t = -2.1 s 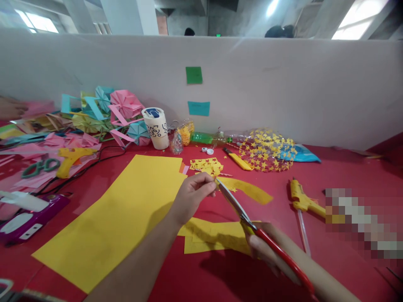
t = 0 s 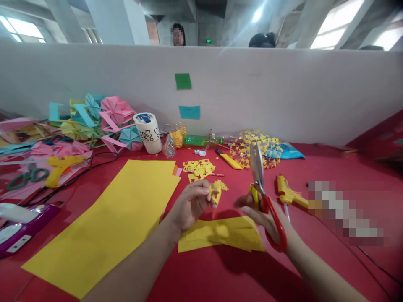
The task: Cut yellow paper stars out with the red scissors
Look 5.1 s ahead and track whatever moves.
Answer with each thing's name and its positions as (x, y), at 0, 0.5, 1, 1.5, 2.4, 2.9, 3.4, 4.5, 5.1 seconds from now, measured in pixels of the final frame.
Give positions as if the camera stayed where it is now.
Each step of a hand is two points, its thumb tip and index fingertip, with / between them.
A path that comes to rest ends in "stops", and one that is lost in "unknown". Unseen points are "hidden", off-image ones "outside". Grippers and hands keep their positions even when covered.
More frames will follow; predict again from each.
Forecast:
red-handled scissors: (263, 195) (273, 190) (269, 193) (263, 189) (245, 211) (243, 214) stops
yellow paper strip with star outlines: (248, 225) (249, 201) (248, 204) (237, 233) (200, 193) (202, 197) (207, 200) (204, 199) (200, 198)
small yellow paper star: (212, 194) (217, 187) hidden hidden hidden hidden hidden hidden hidden
left hand: (210, 190)/(206, 196) (217, 189)/(214, 195) (232, 196)/(231, 196) (238, 211)/(243, 209) (205, 179)/(203, 179) (210, 182)/(210, 186) (213, 185)/(211, 190) (212, 186)/(212, 189) (211, 187)/(209, 192)
right hand: (241, 206)/(248, 205) (249, 201)/(255, 197) (249, 202)/(254, 200) (242, 204)/(249, 200) (236, 220)/(248, 222) (234, 222)/(247, 231) stops

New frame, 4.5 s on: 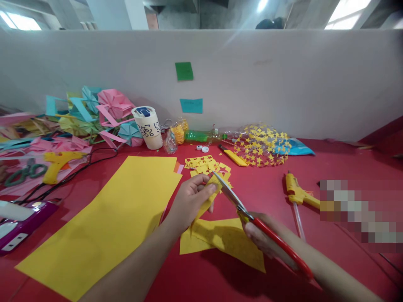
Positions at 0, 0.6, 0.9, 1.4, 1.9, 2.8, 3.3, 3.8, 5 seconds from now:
yellow paper strip with star outlines: (207, 199) (203, 198) (202, 198) (203, 198) (200, 199) (205, 204) (219, 212) (223, 212) (201, 201)
left hand: (217, 184)/(216, 189) (215, 186)/(212, 191) (214, 186)/(212, 191) (214, 186)/(212, 191) (214, 186)/(212, 190) (213, 184)/(211, 193) (216, 186)/(208, 199) (217, 187)/(212, 199) (208, 178)/(212, 184)
right hand: (242, 224)/(255, 237) (241, 227)/(254, 238) (241, 224)/(254, 237) (240, 224)/(253, 237) (238, 228)/(255, 235) (239, 228)/(254, 237) (240, 225)/(253, 240) (239, 225)/(253, 241) (251, 216)/(255, 242)

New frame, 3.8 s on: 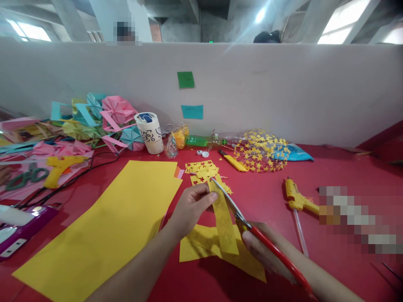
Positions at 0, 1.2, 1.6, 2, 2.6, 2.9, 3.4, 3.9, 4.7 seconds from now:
red-handled scissors: (249, 226) (256, 219) (251, 225) (248, 230) stops
yellow paper strip with star outlines: (224, 218) (201, 206) (191, 199) (183, 196) (183, 189) (184, 183) (184, 180) (183, 180) (184, 200)
left hand: (217, 193)/(213, 205) (208, 183)/(213, 189) (216, 191)/(220, 211) (207, 186)/(211, 203) (207, 186)/(211, 199) (206, 187)/(208, 201) (206, 188)/(206, 204) (205, 188)/(207, 202) (207, 186)/(209, 204)
right hand: (240, 232)/(253, 248) (251, 222)/(255, 250) (242, 229)/(250, 247) (237, 234)/(251, 246) (237, 237)/(255, 250) (240, 238)/(257, 251) (237, 241)/(256, 251) (238, 240)/(256, 251) (244, 236)/(254, 251)

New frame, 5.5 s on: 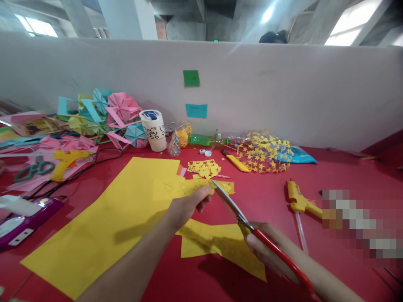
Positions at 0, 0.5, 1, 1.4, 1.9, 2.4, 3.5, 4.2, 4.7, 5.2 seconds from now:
yellow paper strip with star outlines: (186, 189) (192, 201) (191, 199) (189, 199) (189, 196) (190, 177) (201, 156) (204, 157) stops
left hand: (206, 186)/(207, 203) (216, 185)/(218, 206) (216, 184)/(217, 206) (214, 186)/(217, 206) (211, 184)/(217, 206) (209, 183)/(215, 197) (206, 179)/(207, 187) (205, 180)/(206, 189) stops
right hand: (243, 236)/(257, 250) (244, 233)/(251, 256) (241, 233)/(257, 249) stops

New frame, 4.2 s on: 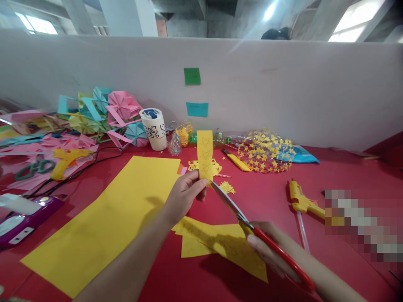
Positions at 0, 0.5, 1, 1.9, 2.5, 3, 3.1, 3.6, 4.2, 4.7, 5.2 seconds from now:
yellow paper strip with star outlines: (205, 156) (207, 156) (207, 156) (209, 158) (201, 160) (206, 163) (207, 164) (206, 169) (191, 172) (192, 169) (192, 168)
left hand: (206, 180)/(207, 189) (206, 180)/(205, 190) (206, 180)/(205, 189) (205, 181)/(204, 190) (211, 184)/(213, 191) (211, 186)/(206, 195) (211, 187)/(207, 195) (211, 186)/(209, 194) (214, 186)/(217, 202) (214, 185)/(216, 201) (212, 185)/(215, 200)

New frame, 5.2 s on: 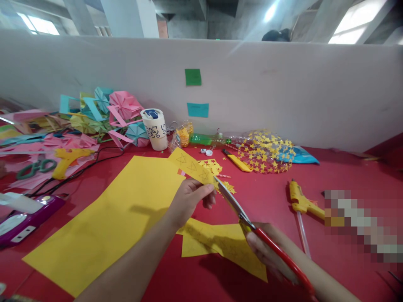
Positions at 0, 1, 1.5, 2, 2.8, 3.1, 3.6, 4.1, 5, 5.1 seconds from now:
yellow paper strip with star outlines: (193, 168) (215, 160) (221, 157) (238, 165) (239, 166) (240, 169) (238, 177) (234, 176) (220, 161) (222, 160)
left hand: (213, 185)/(215, 200) (207, 179)/(205, 191) (210, 181)/(213, 189) (210, 180)/(211, 188) (211, 181)/(210, 189) (211, 180)/(211, 188) (210, 181)/(208, 189) (209, 181)/(207, 188) (214, 186)/(212, 198) (214, 186)/(212, 199)

